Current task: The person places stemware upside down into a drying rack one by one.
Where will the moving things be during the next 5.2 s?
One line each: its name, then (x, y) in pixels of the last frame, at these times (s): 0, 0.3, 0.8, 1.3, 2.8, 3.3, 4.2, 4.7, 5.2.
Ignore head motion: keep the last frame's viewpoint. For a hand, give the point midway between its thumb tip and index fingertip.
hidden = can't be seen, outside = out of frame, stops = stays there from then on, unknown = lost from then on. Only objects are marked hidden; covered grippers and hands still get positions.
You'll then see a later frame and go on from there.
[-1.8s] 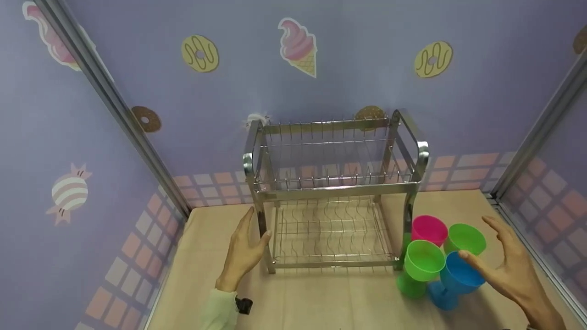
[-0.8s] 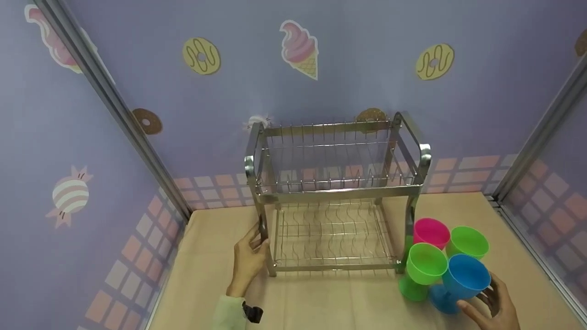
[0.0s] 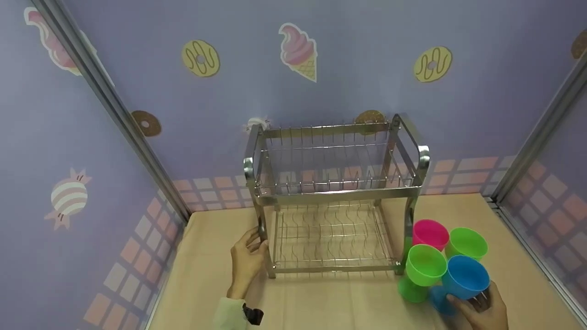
blue plastic goblet: (461, 281) (461, 282) (471, 280) (482, 273) (399, 241) (380, 246) (367, 249) (366, 250) (362, 247)
left hand: (262, 231) (262, 232) (262, 231) (253, 229) (306, 237) (326, 239) (344, 243) (344, 243) (339, 241)
right hand: (458, 278) (456, 277) (464, 277) (475, 271) (395, 241) (375, 245) (362, 247) stops

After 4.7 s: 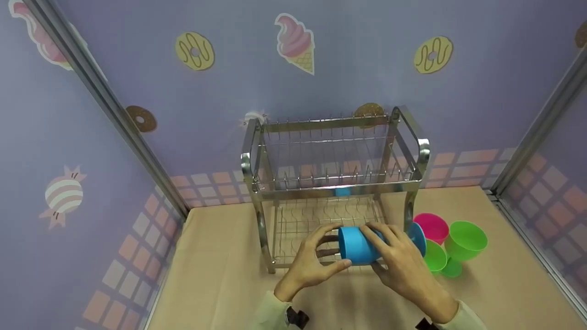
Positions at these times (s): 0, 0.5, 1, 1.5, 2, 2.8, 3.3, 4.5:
blue plastic goblet: (365, 245) (361, 242) (359, 237) (367, 237) (369, 237) (369, 237) (377, 232) (394, 167)
left hand: (343, 238) (338, 236) (329, 232) (337, 233) (339, 233) (333, 233) (289, 228) (260, 218)
right hand: (361, 243) (364, 246) (370, 258) (376, 239) (375, 231) (372, 229) (378, 226) (392, 163)

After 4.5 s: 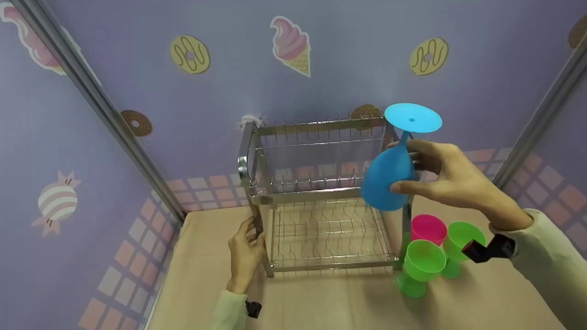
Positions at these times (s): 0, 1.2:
blue plastic goblet: (393, 170) (379, 126)
right hand: (390, 165) (376, 119)

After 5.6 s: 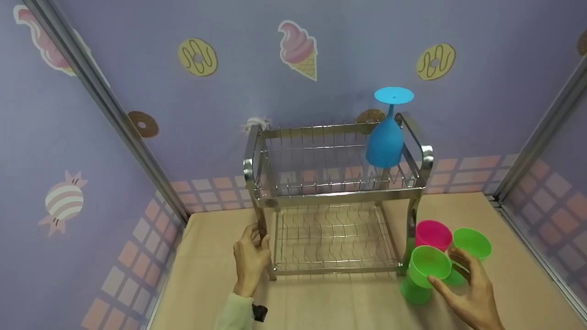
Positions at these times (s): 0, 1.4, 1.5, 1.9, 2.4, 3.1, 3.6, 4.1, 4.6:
green plastic goblet: (427, 271) (427, 273) (429, 272) (433, 270) (426, 264) (405, 256) (389, 251) (371, 253) (369, 253)
left hand: (261, 227) (261, 227) (261, 227) (262, 229) (259, 236) (300, 245) (327, 250) (341, 249) (346, 249)
right hand: (436, 258) (423, 269) (424, 269) (428, 267) (421, 263) (403, 254) (389, 248) (374, 247) (370, 247)

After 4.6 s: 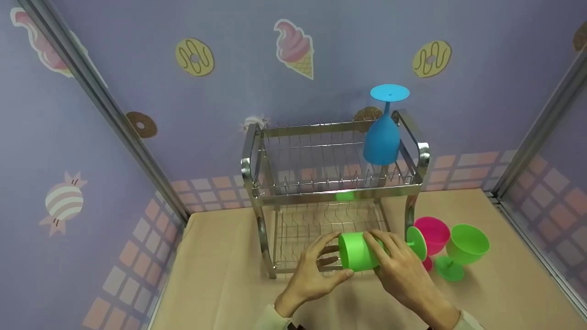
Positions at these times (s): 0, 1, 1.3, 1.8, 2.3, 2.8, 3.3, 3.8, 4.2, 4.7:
green plastic goblet: (366, 250) (362, 250) (360, 247) (368, 249) (371, 249) (380, 242) (381, 224) (374, 195) (364, 174) (354, 143)
left hand: (343, 246) (337, 247) (332, 245) (339, 248) (341, 248) (305, 245) (262, 235) (255, 232) (261, 230) (263, 230)
right hand: (368, 244) (367, 252) (370, 257) (371, 242) (373, 239) (382, 231) (382, 213) (371, 188) (359, 167) (346, 136)

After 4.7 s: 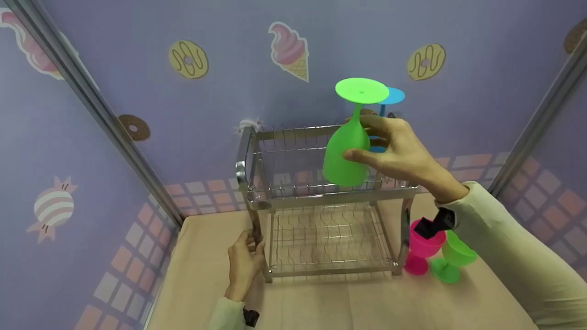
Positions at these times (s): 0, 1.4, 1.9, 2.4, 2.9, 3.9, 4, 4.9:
green plastic goblet: (349, 146) (338, 138) (340, 140) stops
right hand: (342, 139) (332, 128) (335, 127) (338, 132) (357, 135) (454, 176) (461, 182) (477, 234)

